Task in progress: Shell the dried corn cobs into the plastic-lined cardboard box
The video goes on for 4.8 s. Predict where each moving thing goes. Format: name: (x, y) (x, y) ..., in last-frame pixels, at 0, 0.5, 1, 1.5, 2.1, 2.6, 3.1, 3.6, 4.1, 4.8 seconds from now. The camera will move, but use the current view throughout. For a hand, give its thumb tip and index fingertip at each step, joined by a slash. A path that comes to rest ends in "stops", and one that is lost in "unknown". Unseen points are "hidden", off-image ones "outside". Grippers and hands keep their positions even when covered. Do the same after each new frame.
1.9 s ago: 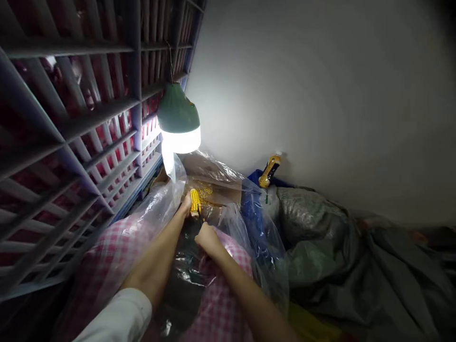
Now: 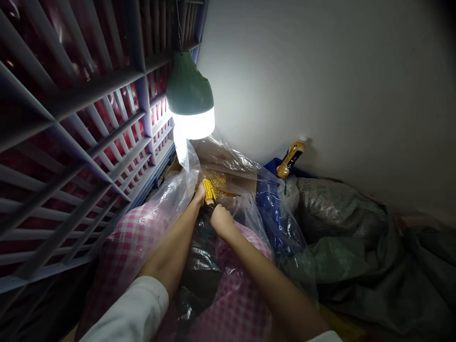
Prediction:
orange and black handled screwdriver: (212, 205) (214, 202) (216, 209) (219, 218) (211, 218) (204, 219) (216, 218) (219, 214) (218, 209) hidden
right hand: (215, 218)/(213, 213) (206, 207)/(208, 211) unknown

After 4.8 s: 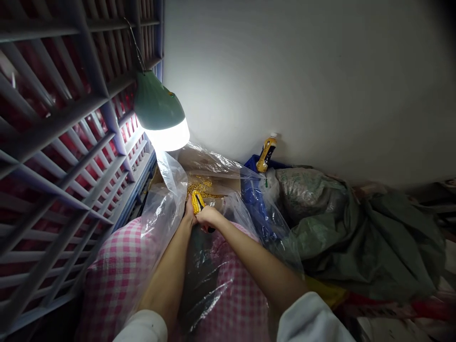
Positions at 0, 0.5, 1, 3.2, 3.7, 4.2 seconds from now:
orange and black handled screwdriver: hidden hidden (212, 215) hidden (225, 198) (218, 234)

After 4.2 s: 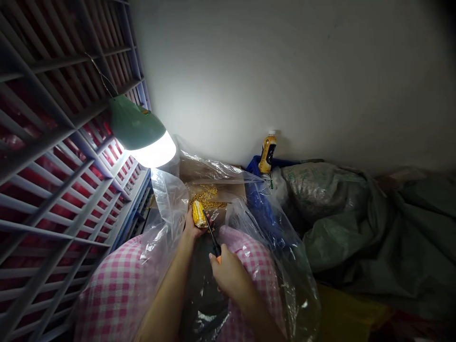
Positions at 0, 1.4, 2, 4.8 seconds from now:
orange and black handled screwdriver: (217, 248) (212, 239) (218, 243) (220, 240)
right hand: (213, 255)/(215, 258) (209, 245)/(211, 257) (216, 250)/(219, 259) (219, 245)/(223, 257)

